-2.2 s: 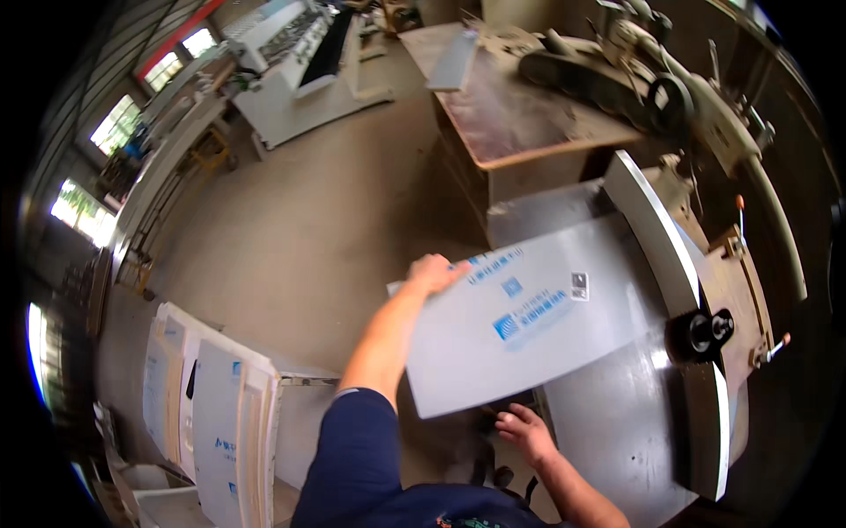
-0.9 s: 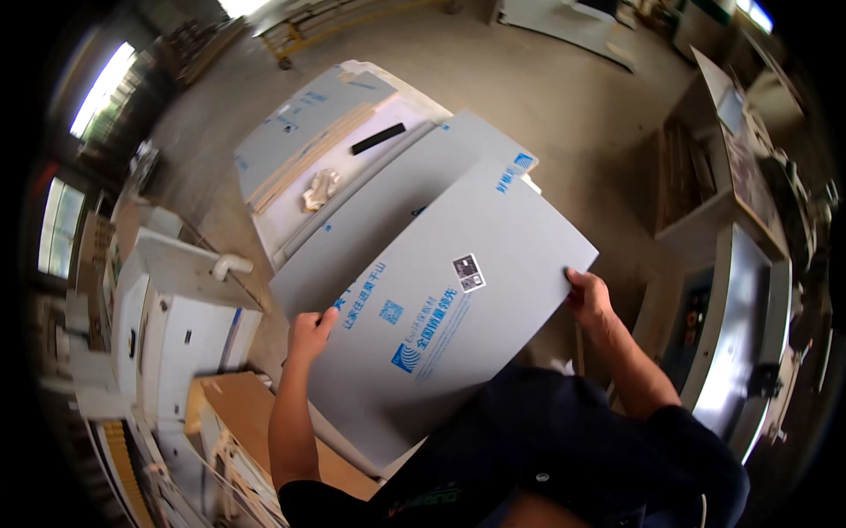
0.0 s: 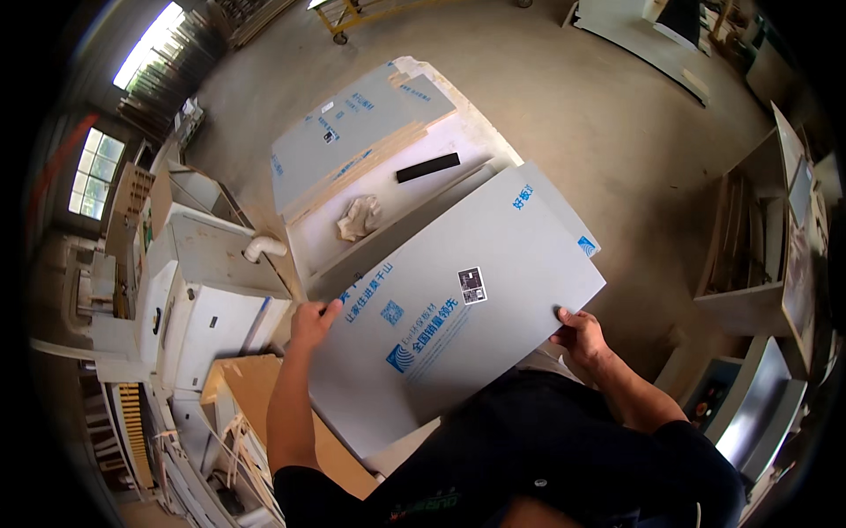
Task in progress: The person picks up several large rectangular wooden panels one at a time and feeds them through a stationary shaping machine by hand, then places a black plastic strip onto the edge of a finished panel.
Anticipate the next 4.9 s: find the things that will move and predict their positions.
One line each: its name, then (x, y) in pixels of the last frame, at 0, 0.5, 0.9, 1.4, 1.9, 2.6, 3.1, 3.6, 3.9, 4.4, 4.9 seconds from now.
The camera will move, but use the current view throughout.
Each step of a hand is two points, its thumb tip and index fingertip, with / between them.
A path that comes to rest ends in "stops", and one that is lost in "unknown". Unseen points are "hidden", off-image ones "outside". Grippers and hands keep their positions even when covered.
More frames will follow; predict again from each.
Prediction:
gray wooden panel with blue print: (447, 312) (449, 290) (421, 303) stops
gray wooden panel with blue print: (341, 135) (341, 135) (341, 135) (346, 146) (356, 172) (453, 132) (765, 292) (760, 293) (568, 284) (531, 340) (545, 264)
left hand: (340, 305)/(328, 318) (329, 272)/(312, 260) (298, 221)/(285, 223) (288, 211)/(284, 219) (288, 229)/(289, 236) (172, 162)/(197, 160) unknown
right hand: (561, 307)/(553, 314) (583, 259)/(584, 268) (446, 140)/(453, 121) (429, 132)/(442, 124) (454, 120)/(469, 130) (695, 305)/(684, 275) (702, 441)/(706, 393) (685, 446)/(697, 404) (672, 422)/(693, 396) (657, 468)/(689, 456) (652, 455)/(673, 427)

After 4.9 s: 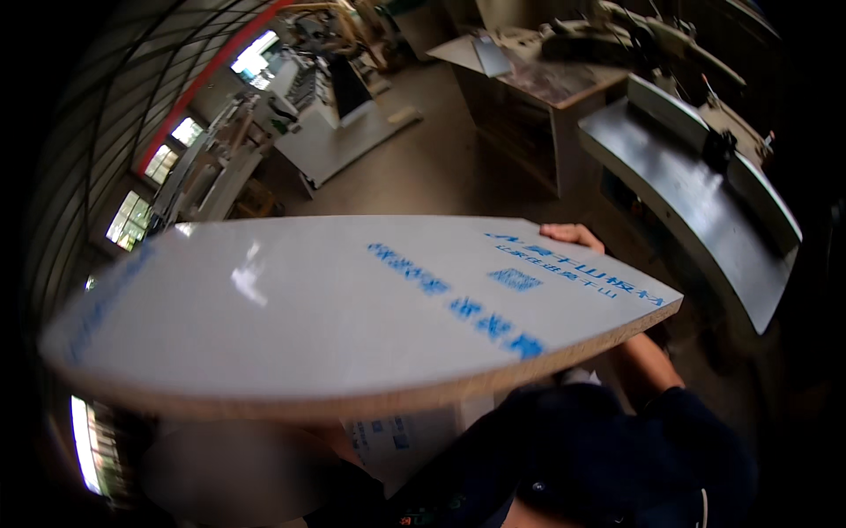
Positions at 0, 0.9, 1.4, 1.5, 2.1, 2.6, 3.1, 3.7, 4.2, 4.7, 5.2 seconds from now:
gray wooden panel with blue print: (377, 301) (598, 73) (770, 252) (783, 265) (777, 266) (740, 275) (683, 290) (704, 278) (703, 277) (713, 262) (699, 231)
left hand: (218, 206)/(237, 189) (496, 136)/(495, 177) (707, 169)/(670, 177) (734, 188)/(700, 194) (732, 170)/(700, 170) (647, 195)/(620, 204) (596, 267)/(583, 278) (615, 265)/(607, 279) (618, 261)/(608, 260) (728, 237)/(710, 206) (717, 212)/(696, 183)
right hand: (565, 261)/(558, 238) (667, 280)/(656, 263) (796, 317)/(787, 286) (800, 333)/(791, 309) (791, 357)/(782, 338) (769, 342)/(758, 324) (721, 315)/(707, 315) (748, 283)/(752, 270) (740, 263)/(748, 239) (741, 265)/(750, 237) (730, 250)/(738, 221)

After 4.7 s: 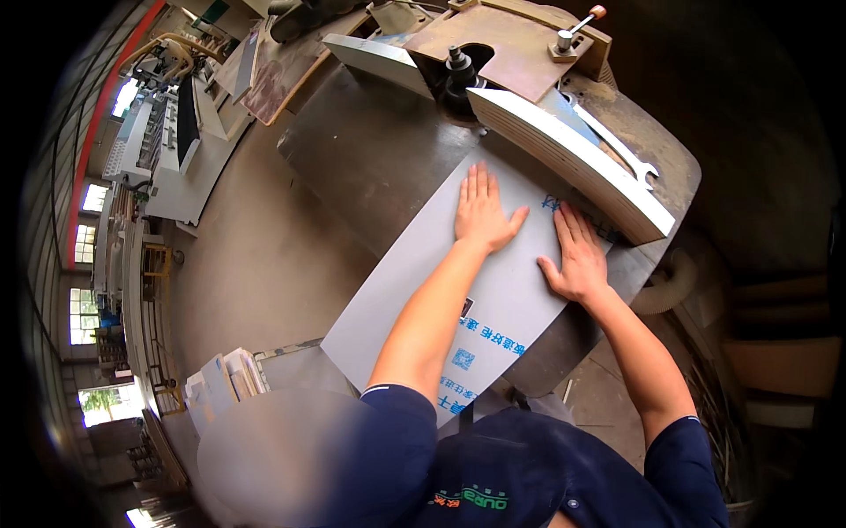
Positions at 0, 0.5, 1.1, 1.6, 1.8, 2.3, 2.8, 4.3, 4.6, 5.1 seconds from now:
gray wooden panel with blue print: (469, 284) (440, 257) (433, 246) (411, 226) (397, 216) (378, 192) (371, 174) (487, 291) (491, 288) (484, 275)
left hand: (523, 216)/(488, 177) (500, 183)/(462, 149) (493, 176)/(455, 143) (466, 160)/(431, 130) (452, 150)/(418, 122) (422, 131)/(391, 106) unknown
right hand: (543, 259)/(560, 212) (520, 242)/(534, 191) (511, 235)/(525, 184) (482, 212)/(495, 165) (467, 200)/(481, 154) (431, 172)/(447, 132) (412, 157)/(429, 119) (551, 277)/(567, 234) (552, 268)/(569, 227) (552, 254)/(568, 214)

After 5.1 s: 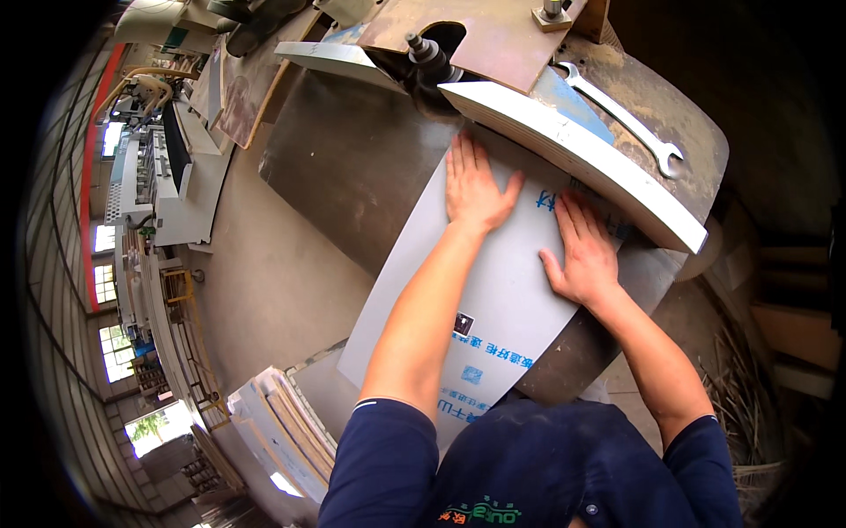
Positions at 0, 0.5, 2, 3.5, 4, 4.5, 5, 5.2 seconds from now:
gray wooden panel with blue print: (473, 284) (474, 282) (384, 212) (355, 173) (304, 385) (309, 441) stops
left hand: (519, 176)/(473, 139) (519, 193)/(476, 154) (406, 118)/(370, 95) (305, 270)/(323, 277) (328, 469)/(345, 463) (360, 493)/(376, 493) (341, 494)/(348, 501) (328, 489)/(333, 496)
right hand: (550, 252)/(565, 202) (551, 248)/(565, 199) (422, 156)/(428, 116) (416, 185)/(411, 175) (331, 351)/(330, 353) (338, 410)/(344, 410) (259, 405)/(258, 401) (261, 404)/(253, 395)

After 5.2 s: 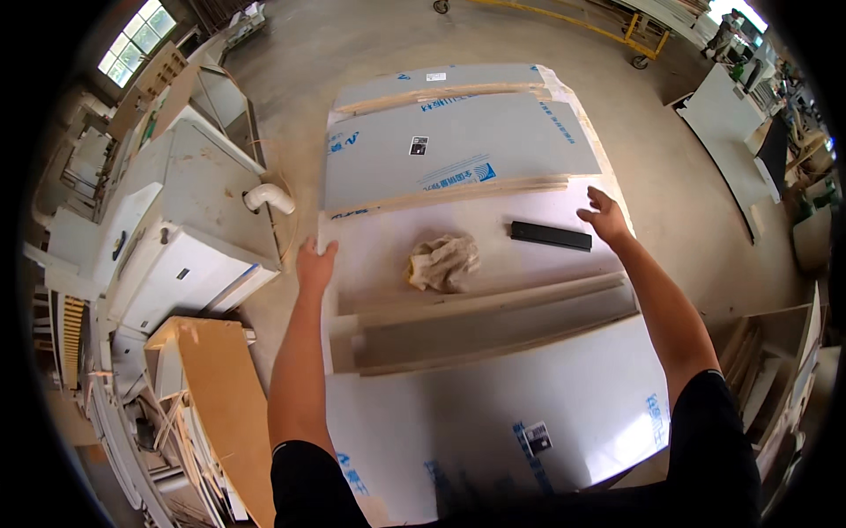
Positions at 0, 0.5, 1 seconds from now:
gray wooden panel with blue logo: (443, 148) (442, 157) (465, 191)
left hand: (334, 243)/(314, 239) (344, 198)/(331, 199) (337, 229)/(339, 235)
right hand: (578, 212)/(589, 188) (562, 188)/(571, 176) (595, 196)/(592, 195)

